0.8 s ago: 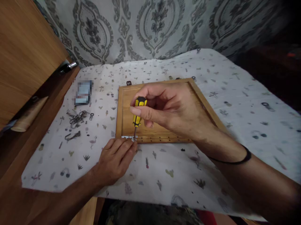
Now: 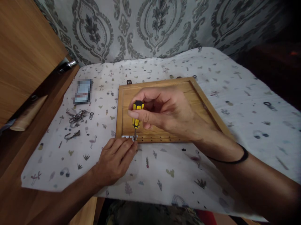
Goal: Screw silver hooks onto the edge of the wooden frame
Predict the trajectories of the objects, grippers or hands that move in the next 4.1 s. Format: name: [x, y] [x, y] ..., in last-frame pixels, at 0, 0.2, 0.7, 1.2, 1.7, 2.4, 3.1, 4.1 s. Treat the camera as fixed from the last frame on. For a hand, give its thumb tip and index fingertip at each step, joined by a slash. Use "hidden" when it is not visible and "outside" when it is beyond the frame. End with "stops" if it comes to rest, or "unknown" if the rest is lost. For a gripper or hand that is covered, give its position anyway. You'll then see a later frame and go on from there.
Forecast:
yellow and black screwdriver: [137, 115] [136, 116] [135, 120] stops
right hand: [124, 116]/[136, 114] [123, 117]/[135, 115] [118, 127]/[141, 118] [119, 125]/[139, 122] [118, 124]/[137, 120] [125, 121]/[128, 116] [128, 124]/[129, 118] [127, 131]/[128, 120]

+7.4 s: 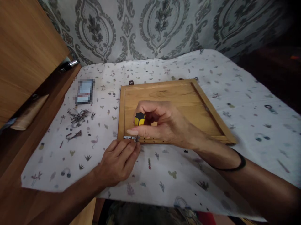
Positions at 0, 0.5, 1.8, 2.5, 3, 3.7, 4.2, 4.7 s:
yellow and black screwdriver: [139, 122] [137, 122] [143, 122] [141, 120] [142, 120] [134, 118] [133, 118] [134, 121]
right hand: [123, 136]/[147, 128] [123, 136]/[143, 131] [128, 132]/[146, 131] [127, 128]/[145, 124] [127, 134]/[141, 128] [120, 132]/[139, 124] [119, 128]/[135, 126] [120, 129]/[138, 130]

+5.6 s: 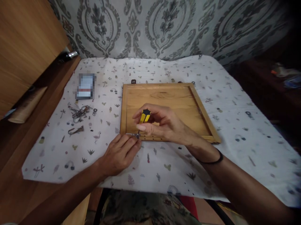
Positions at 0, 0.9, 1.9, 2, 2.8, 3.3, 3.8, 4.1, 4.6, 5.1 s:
yellow and black screwdriver: [144, 119] [142, 121] [145, 118] [145, 118] [147, 117] [147, 119] [153, 120] [151, 121] [149, 125] [150, 121]
left hand: [138, 146]/[141, 142] [139, 146]/[141, 143] [137, 147]/[141, 143] [137, 147]/[140, 144] [141, 147]/[141, 145] [140, 149]/[141, 145] stops
right hand: [134, 127]/[137, 125] [131, 129]/[144, 128] [135, 125]/[148, 125] [135, 125]/[149, 125] [137, 124]/[149, 126] [136, 124]/[148, 128] [141, 125]/[150, 129] [140, 126]/[149, 130] [138, 130]/[150, 134] [147, 128]/[147, 129]

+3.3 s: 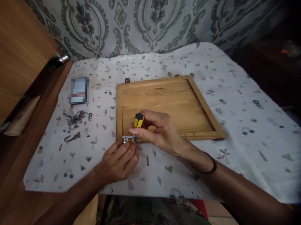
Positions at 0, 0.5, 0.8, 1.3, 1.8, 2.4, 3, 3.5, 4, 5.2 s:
yellow and black screwdriver: [138, 122] [144, 124] [143, 125] [140, 130] [139, 126] [140, 132] [139, 126] [136, 135] hidden [137, 127]
right hand: [127, 130]/[140, 132] [131, 130]/[143, 133] [130, 131]/[142, 134] [127, 137]/[143, 138] [134, 135]/[138, 134] [127, 143]/[139, 143] [124, 133]/[141, 135] [117, 108]/[121, 140] unknown

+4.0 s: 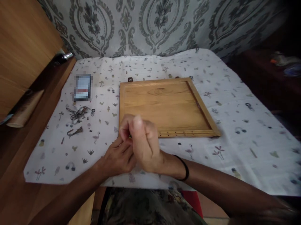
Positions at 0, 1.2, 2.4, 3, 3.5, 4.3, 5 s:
yellow and black screwdriver: hidden [145, 117] hidden [146, 117] [138, 119] [140, 120] hidden

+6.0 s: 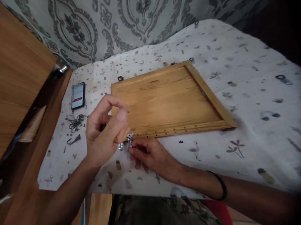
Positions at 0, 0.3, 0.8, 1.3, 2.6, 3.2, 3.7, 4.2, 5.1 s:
yellow and black screwdriver: [103, 128] [116, 132] hidden hidden [117, 145] hidden hidden hidden hidden
left hand: [131, 103]/[126, 113] [124, 97]/[123, 106] [128, 113]/[126, 132] [117, 101]/[121, 120] [115, 109]/[119, 120] [132, 119]/[136, 135] [116, 102]/[118, 120] [106, 106]/[110, 127] [133, 114]/[134, 121]

